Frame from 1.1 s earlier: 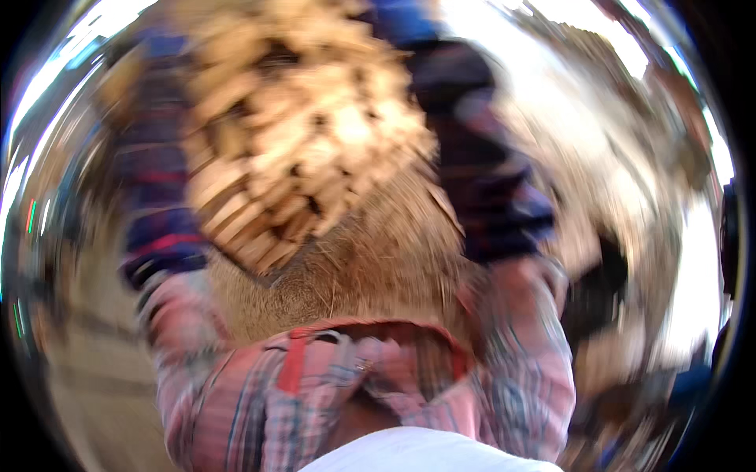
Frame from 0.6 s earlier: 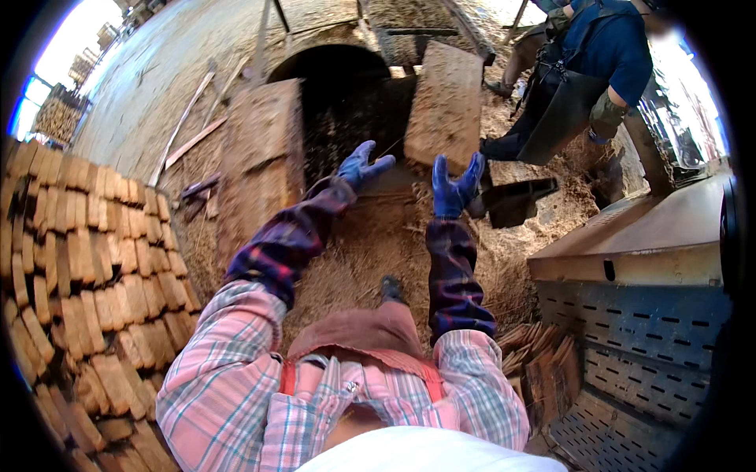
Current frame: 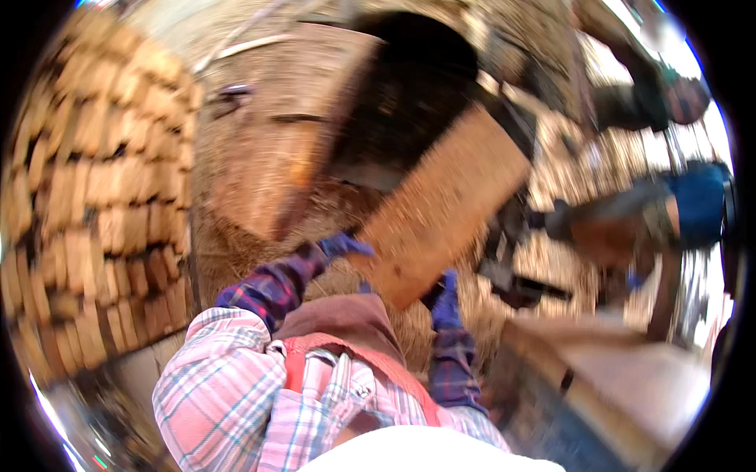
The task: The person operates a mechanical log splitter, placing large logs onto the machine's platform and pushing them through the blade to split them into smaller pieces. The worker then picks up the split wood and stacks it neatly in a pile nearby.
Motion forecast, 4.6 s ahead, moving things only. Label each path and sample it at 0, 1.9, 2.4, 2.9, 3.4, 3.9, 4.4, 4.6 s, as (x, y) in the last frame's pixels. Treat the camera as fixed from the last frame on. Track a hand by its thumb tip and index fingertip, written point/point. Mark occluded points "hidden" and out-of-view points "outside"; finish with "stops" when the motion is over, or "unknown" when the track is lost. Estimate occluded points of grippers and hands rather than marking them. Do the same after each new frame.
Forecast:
thick plank with dark notch: (295, 127) (227, 163) (13, 234) hidden hidden hidden hidden hidden
brown bark-edged plank: hidden hidden hidden (286, 136) (285, 94) (75, 268) hidden hidden
left hand: (363, 252)/(370, 250) (160, 182)/(181, 167) unknown
right hand: (450, 272)/(431, 269) (276, 178)/(253, 167) (25, 202)/(25, 210) (142, 255)/(139, 234) (423, 196)/(425, 188) (230, 90)/(222, 88) (65, 268)/(29, 204) (386, 192)/(396, 183)

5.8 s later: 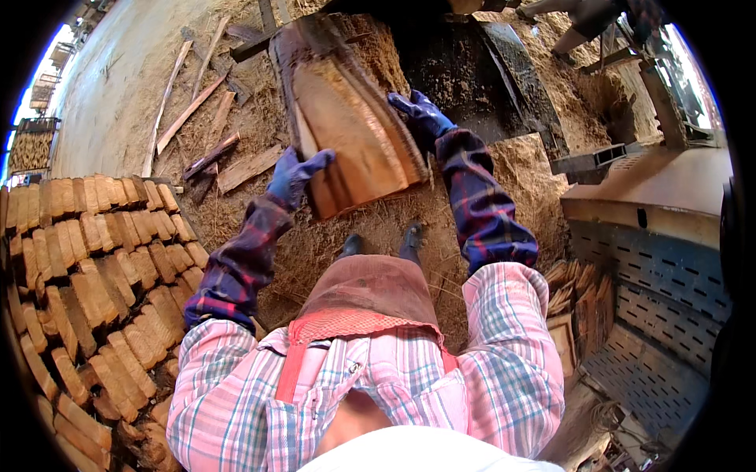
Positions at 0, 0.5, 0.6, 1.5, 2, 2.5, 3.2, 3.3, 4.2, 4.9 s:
bunch of thin bark-edged slabs: (348, 120) (453, 243) (465, 300) hidden hidden hidden hidden hidden hidden hidden
rough bark slab with pale streak: hidden hidden hidden (507, 12) (469, 20) (432, 35) (436, 45) (436, 44) (651, 352) hidden
left hand: (328, 156)/(324, 154) (397, 226)/(402, 234) (433, 238)/(445, 242) (462, 118)/(459, 121) (483, 50)/(475, 51) (437, 60)/(432, 56) (436, 69)/(436, 75) (444, 66)/(444, 73) (644, 313)/(640, 309) (378, 123)/(369, 109)
right hand: (393, 107)/(404, 91) (477, 237)/(476, 231) (473, 296)/(478, 289) (542, 112)/(548, 102) (509, 29)/(509, 35) (477, 29)/(477, 45) (463, 35)/(458, 48) (466, 33)/(461, 44) (648, 353)/(651, 342) (483, 139)/(471, 139)

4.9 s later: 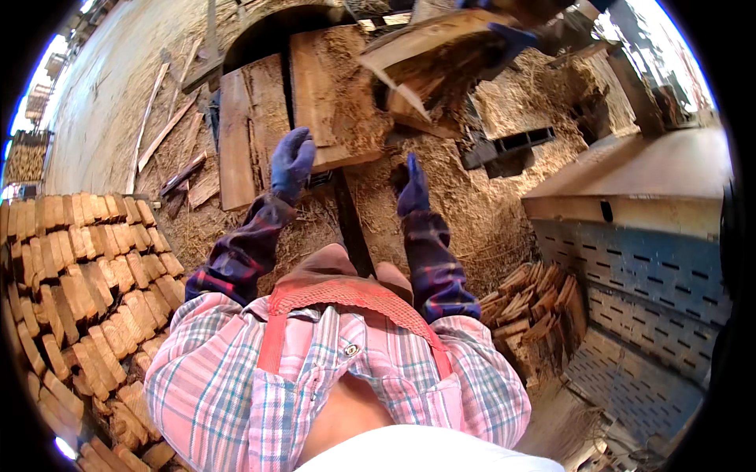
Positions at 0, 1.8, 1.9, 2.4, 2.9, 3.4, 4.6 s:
thick pale wood plank: hidden hidden hidden (446, 52) (474, 52) (459, 83) hidden

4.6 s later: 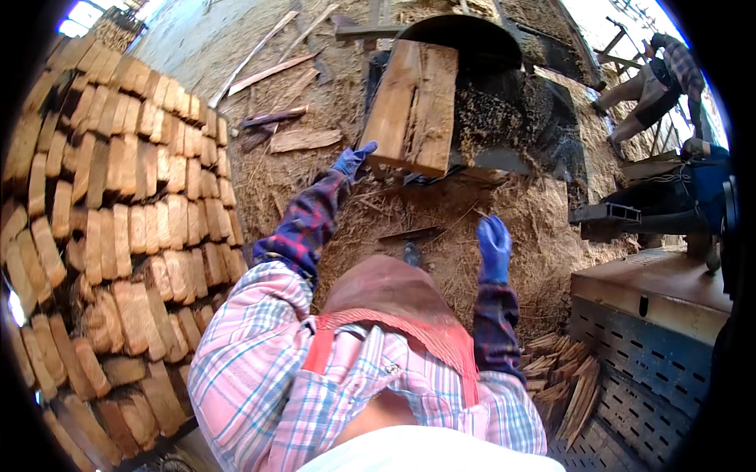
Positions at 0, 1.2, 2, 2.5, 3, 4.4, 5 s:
cracked wood plank: (413, 106) (353, 199) hidden hidden hidden hidden hidden
left hand: (374, 146)/(370, 154) (303, 221)/(278, 184) (200, 362)/(199, 350) (414, 370)/(418, 367) (364, 378)/(364, 376) (238, 308)/(242, 313) (201, 215)/(210, 216)
right hand: (483, 227)/(491, 217) (355, 155)/(347, 149) (270, 330)/(254, 323) (317, 324)/(317, 322) (341, 276)/(343, 278) (326, 251)/(331, 254) (292, 189)/(296, 191)

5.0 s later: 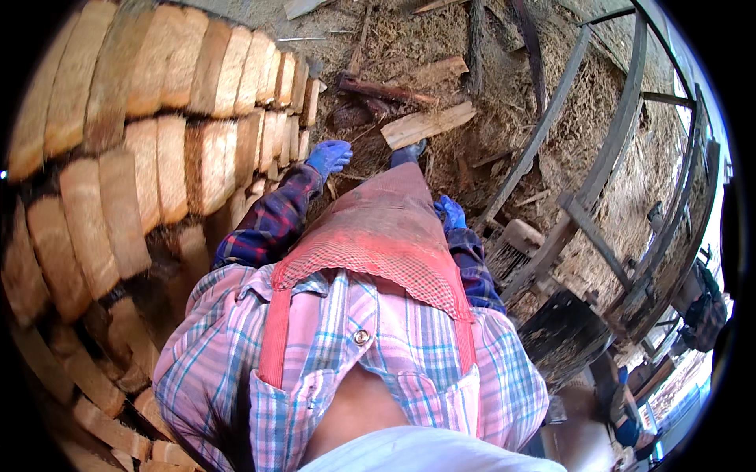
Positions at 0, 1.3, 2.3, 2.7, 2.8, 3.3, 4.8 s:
left hand: (347, 144)/(349, 146) (366, 51)/(364, 58) (325, 34)/(323, 41) (304, 21)/(306, 24) (307, 15)/(309, 19) (344, 15)/(343, 20) (258, 42)/(259, 41)
right hand: (443, 196)/(441, 195) (457, 174)/(449, 179) (466, 26)/(461, 33) (441, 14)/(438, 20) (450, 6)/(449, 12) outside (125, 43)/(128, 48)

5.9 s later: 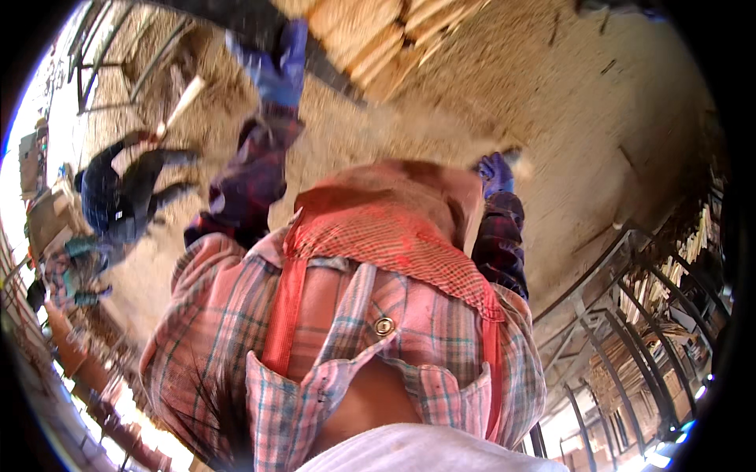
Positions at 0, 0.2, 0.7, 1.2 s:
left hand: (286, 34)/(246, 26) (294, 31)/(241, 30) (283, 39)/(240, 38) (297, 21)/(229, 36)
right hand: (494, 155)/(489, 155) (487, 64)/(482, 64) outside unknown

